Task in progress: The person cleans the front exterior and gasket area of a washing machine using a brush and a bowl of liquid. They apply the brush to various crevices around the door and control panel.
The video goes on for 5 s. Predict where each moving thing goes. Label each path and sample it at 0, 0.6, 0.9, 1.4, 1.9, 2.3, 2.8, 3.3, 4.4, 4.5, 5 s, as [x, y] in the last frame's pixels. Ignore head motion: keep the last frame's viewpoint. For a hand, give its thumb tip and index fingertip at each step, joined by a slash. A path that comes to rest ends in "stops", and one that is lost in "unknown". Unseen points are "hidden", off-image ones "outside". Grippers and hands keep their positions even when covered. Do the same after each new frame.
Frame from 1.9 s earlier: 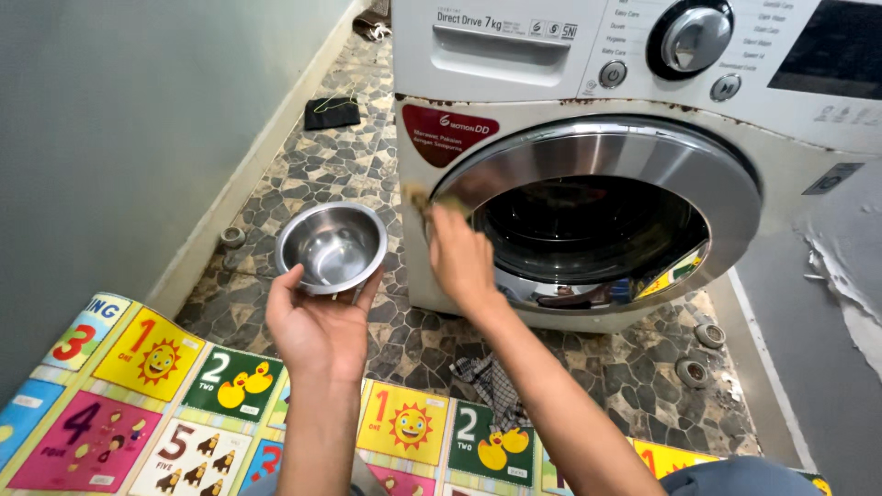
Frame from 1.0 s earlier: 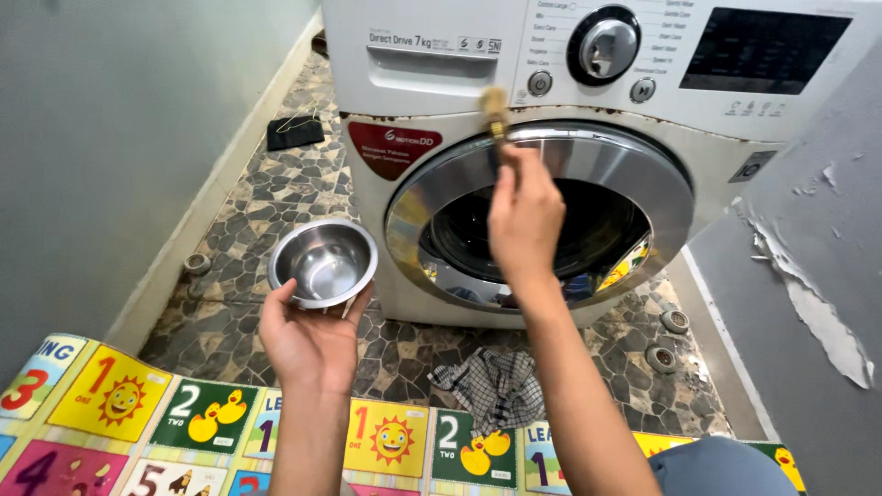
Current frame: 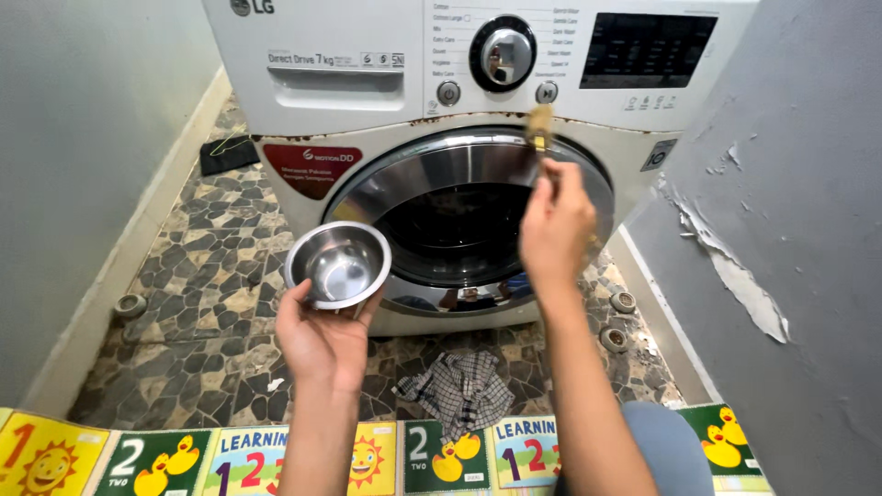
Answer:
small stainless steel bowl: [338, 265] [389, 260] [399, 260] [425, 261] [437, 278] [461, 293] [508, 303] [516, 301] [507, 293] [504, 296] [488, 296]
wooden-handled paintbrush: [542, 147] [599, 159] [593, 158] [575, 157] [544, 201] [546, 213] [551, 253] [512, 248] [529, 232] [523, 231] [582, 217]
left hand: [305, 283]/[319, 255] [357, 274]/[373, 248] [368, 272]/[383, 248] [392, 266]/[420, 253] [410, 279]/[426, 272] [432, 281]/[450, 280] [489, 286]/[512, 285] [494, 288]/[513, 287] [485, 283]/[501, 278] [482, 285]/[497, 280] [463, 284]/[477, 281]
right hand: [546, 177]/[547, 163] [599, 187]/[600, 177] [601, 188]/[603, 176] [585, 192]/[587, 179] [539, 236]/[554, 216] [534, 244]/[548, 229] [544, 283]/[538, 270] outside [541, 278]/[522, 273] [521, 278]/[505, 275] [569, 261]/[554, 255]

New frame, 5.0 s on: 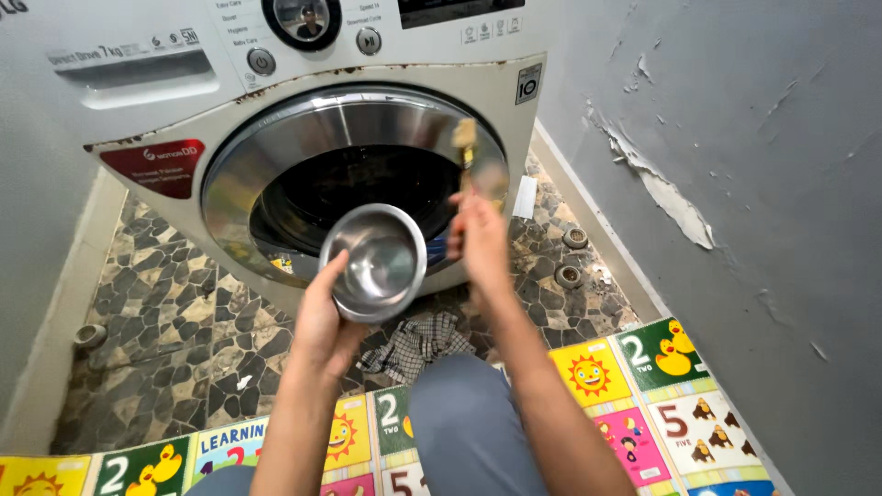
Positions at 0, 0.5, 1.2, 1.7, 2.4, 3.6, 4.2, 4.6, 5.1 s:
small stainless steel bowl: [373, 263] [350, 259] [359, 258] [356, 257] [354, 256] [350, 246] stops
wooden-handled paintbrush: [467, 161] [479, 125] [494, 129] [512, 159] [516, 125] [525, 151] [523, 144] [524, 139] [505, 105]
left hand: [339, 257]/[363, 250] [317, 256]/[341, 246] [326, 251]/[349, 242] [324, 250]/[349, 245] [320, 250]/[345, 242] [315, 250]/[342, 237] stops
right hand: [464, 209]/[449, 206] [506, 156]/[498, 131] [515, 162]/[510, 143] [524, 181]/[519, 166] [523, 157]/[521, 137] [528, 174]/[525, 155] [527, 168]/[524, 152] [528, 167]/[528, 148] [515, 145]/[516, 122]

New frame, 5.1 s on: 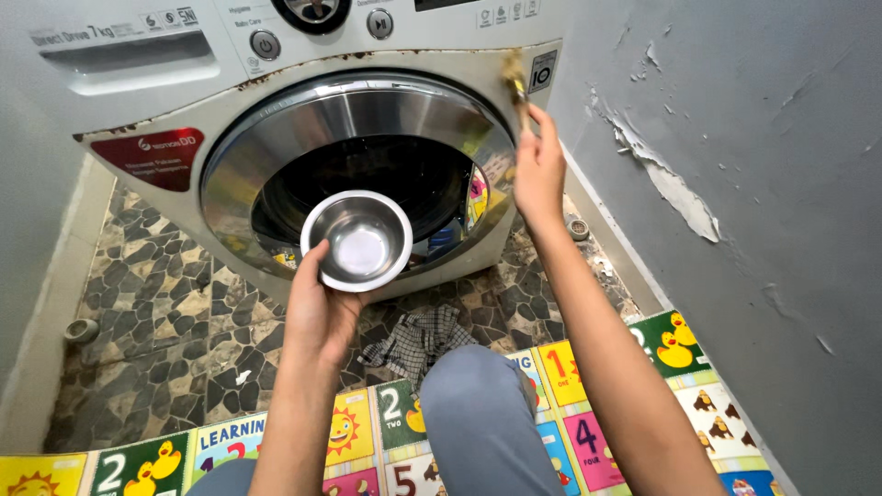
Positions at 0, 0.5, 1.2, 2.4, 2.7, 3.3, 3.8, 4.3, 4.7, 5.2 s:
small stainless steel bowl: [357, 240] [357, 241] [362, 244] [370, 245] [373, 245] [373, 241] [377, 244] [354, 243] [345, 250] [358, 254]
wooden-handled paintbrush: [518, 94] [503, 101] [491, 100] [512, 98] [550, 137] [543, 136] [538, 127] [520, 97] [495, 91] [524, 120]
left hand: [320, 244]/[346, 228] [321, 244]/[349, 230] [326, 246]/[352, 233] [347, 253]/[363, 245] [349, 253]/[367, 245] [352, 252]/[370, 239] [358, 253]/[367, 236] [336, 253]/[349, 238] [327, 260]/[340, 247] [340, 262]/[355, 252]
right hand: [527, 135]/[529, 111] [515, 145]/[514, 121] [508, 148]/[508, 122] [524, 141]/[525, 116] [550, 162]/[550, 146] [539, 165]/[538, 146] [535, 163]/[537, 139] [522, 130]/[522, 107] [500, 135]/[505, 110] [524, 155]/[527, 134]

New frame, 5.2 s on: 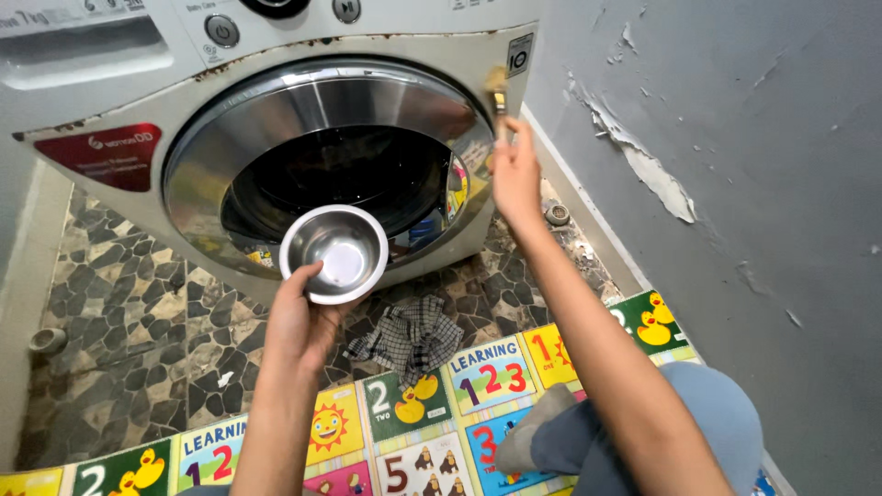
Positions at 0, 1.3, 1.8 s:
small stainless steel bowl: [333, 254] [305, 258] [334, 247]
wooden-handled paintbrush: [500, 109] [520, 129] [524, 113]
left hand: [315, 264]/[331, 252] [284, 271]/[299, 259] [316, 257]/[330, 245]
right hand: [501, 146]/[504, 124] [519, 155]/[518, 139] [525, 140]/[525, 121]

